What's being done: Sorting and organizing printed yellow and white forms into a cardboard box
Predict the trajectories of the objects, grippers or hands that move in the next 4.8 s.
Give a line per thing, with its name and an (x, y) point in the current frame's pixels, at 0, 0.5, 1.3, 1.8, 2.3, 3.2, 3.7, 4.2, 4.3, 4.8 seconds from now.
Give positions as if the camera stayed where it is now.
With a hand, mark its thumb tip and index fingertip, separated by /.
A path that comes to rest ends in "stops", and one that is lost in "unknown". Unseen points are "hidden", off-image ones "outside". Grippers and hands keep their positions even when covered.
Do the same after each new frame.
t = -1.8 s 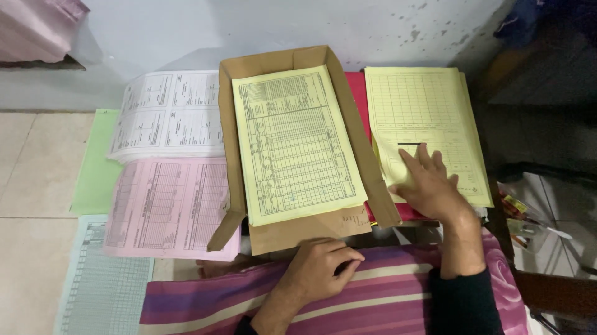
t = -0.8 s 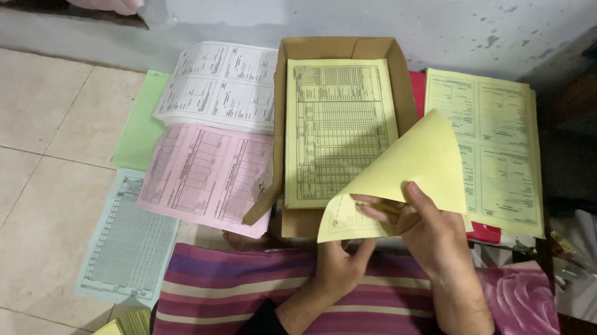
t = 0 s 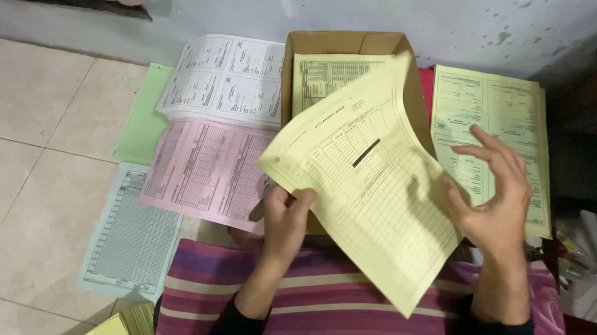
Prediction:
yellow form with black bar: (373, 181) (348, 199) (345, 172) (350, 151) (350, 143) (352, 125) (354, 124) (354, 123) (355, 124) (350, 126)
left hand: (315, 191)/(314, 196) (301, 173)/(281, 143) (350, 254)/(355, 203) (341, 236)/(350, 186) (319, 229)/(301, 184) (308, 200)/(302, 180) (307, 199)/(302, 184) (318, 204)/(301, 173) (339, 207)/(323, 174) (349, 226)/(343, 193)
right hand: (447, 179)/(458, 150) (405, 187)/(410, 161) (355, 214)/(355, 177) (385, 194)/(395, 162) (376, 246)/(382, 175) (393, 206)/(399, 163) (392, 211)/(399, 162) (393, 206)/(398, 167) (394, 208)/(397, 168) (346, 195)/(347, 175)

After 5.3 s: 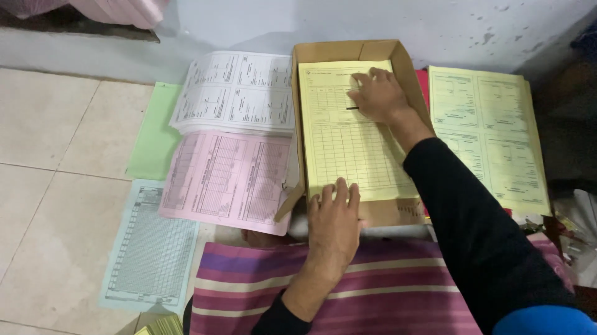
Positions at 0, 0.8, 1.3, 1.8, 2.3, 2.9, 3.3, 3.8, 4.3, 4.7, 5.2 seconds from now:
yellow-green four-panel form: (482, 135) (482, 135) (482, 135) (486, 137) (481, 134) (477, 133) (483, 141) (484, 141) (489, 131) (494, 174) (380, 154)
left hand: (362, 225)/(353, 189) (374, 229)/(356, 186) (366, 210)/(355, 183) (368, 209)/(356, 185) (363, 208)/(354, 186) (361, 205)/(353, 186) (363, 204)/(354, 184) (363, 204)/(354, 185) (362, 203)/(351, 185) (440, 295)/(418, 198) (390, 204)/(377, 208)
right hand: (351, 93)/(355, 76) (471, 213)/(462, 211) (468, 193)/(467, 177) (446, 191)/(460, 165) (476, 187)/(479, 162) (473, 188)/(475, 185) (484, 196)/(484, 193) (465, 209)/(466, 194) (531, 188)/(535, 191) (495, 186)/(507, 196) (421, 119)/(428, 128)

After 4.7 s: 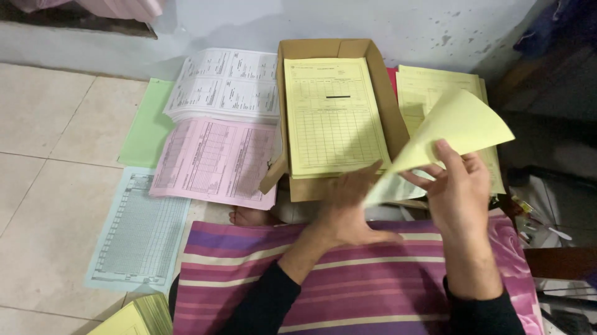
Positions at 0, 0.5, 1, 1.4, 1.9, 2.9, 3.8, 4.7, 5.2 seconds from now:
yellow-green four-panel form: (443, 140) (344, 125) (346, 143) (350, 143) (343, 128) (340, 92) (338, 86) stops
yellow form with two tables: (429, 93) (429, 93) (429, 93) (429, 93) (429, 93) (429, 93) (448, 109) (436, 111) (416, 96)
left hand: (400, 244)/(382, 162) (358, 166)/(347, 171) (308, 147)/(308, 141) (359, 175)/(332, 124) (347, 185)/(361, 170) (314, 184)/(302, 163) (334, 188)/(323, 160) (338, 188)/(322, 159) (344, 181)/(314, 142)
right hand: (440, 143)/(450, 152) (374, 80)/(381, 89) (384, 146)/(391, 126) (381, 231)/(379, 172) (374, 195)/(368, 161) (355, 177)/(356, 143) (414, 153)/(424, 128) (429, 153)/(429, 137) (459, 121)/(451, 110)

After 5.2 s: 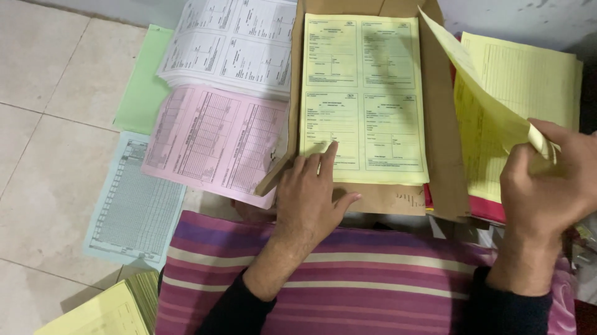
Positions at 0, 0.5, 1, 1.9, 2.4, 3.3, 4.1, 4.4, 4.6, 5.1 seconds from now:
yellow form with two tables: (490, 107) (475, 133) (420, 161) (362, 98) (361, 105) (360, 94) stops
left hand: (362, 195)/(331, 141) (278, 150)/(272, 98) (295, 167)/(297, 123) (384, 208)/(357, 143) (339, 215)/(344, 161) (322, 181)/(315, 152) (320, 184)/(312, 165) (321, 177)/(313, 166) stops
right hand: (540, 142)/(533, 125) (521, 178)/(499, 170) (567, 169)/(548, 183) (382, 203)/(379, 153) (378, 194)/(380, 162) (392, 191)/(415, 129) (496, 170)/(479, 130) (457, 191)/(471, 133) (468, 189)/(468, 135) (459, 181)/(465, 138)

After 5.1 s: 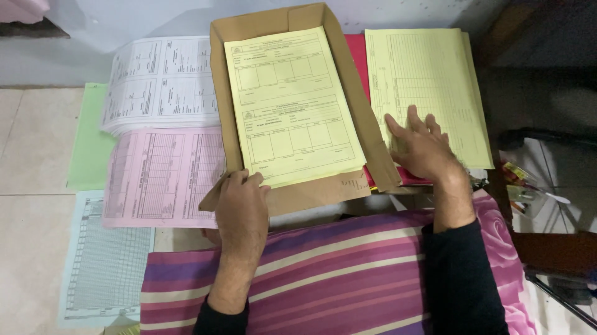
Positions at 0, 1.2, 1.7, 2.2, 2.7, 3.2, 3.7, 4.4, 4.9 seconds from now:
yellow form with faint ledger lines: (422, 96) (422, 96) (420, 97) (418, 96) (415, 93) (415, 90) (334, 102) (287, 105) (289, 104)
left hand: (270, 186)/(263, 180) (269, 184)/(262, 179) (271, 186)/(261, 180) (269, 186)/(262, 185) (271, 186)/(257, 184) (273, 185)/(257, 180) (275, 186)/(252, 175) (274, 196)/(253, 165) (266, 184)/(258, 181)
right hand: (393, 157)/(387, 119) (391, 158)/(388, 127) (420, 151)/(450, 131) (419, 148)/(433, 130) (452, 169)/(432, 140) (446, 132)/(449, 133) (358, 150)/(353, 148) (319, 173)/(305, 167) (320, 180)/(313, 169)

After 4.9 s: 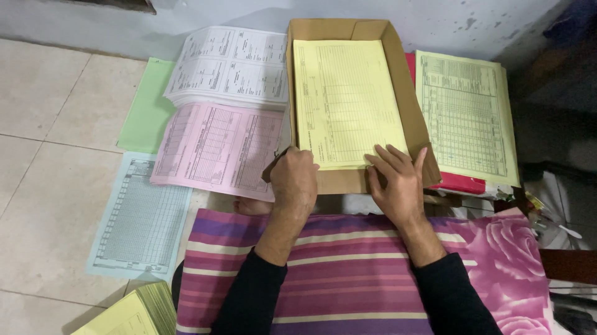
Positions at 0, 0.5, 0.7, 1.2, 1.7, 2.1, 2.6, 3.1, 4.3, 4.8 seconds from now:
pale yellow form with dense grid: (463, 115) (463, 115) (469, 116) (470, 116) (444, 97) (375, 103) (353, 103) (351, 102) stops
left hand: (316, 168)/(308, 165) (312, 171)/(305, 168) (314, 171)/(307, 167) (314, 172)/(307, 164) (317, 173)/(309, 165) (317, 177)/(309, 165) (324, 180)/(309, 145) (324, 178)/(315, 159) (309, 172)/(307, 154) (309, 171)/(310, 155)
right hand: (371, 170)/(366, 158) (460, 155)/(467, 141) (435, 158)/(448, 138) (447, 154)/(457, 140) (463, 148)/(456, 132) (370, 155)/(357, 149) (338, 173)/(345, 145) (374, 150)/(387, 137) (389, 162)/(415, 136) (383, 166)/(400, 142)

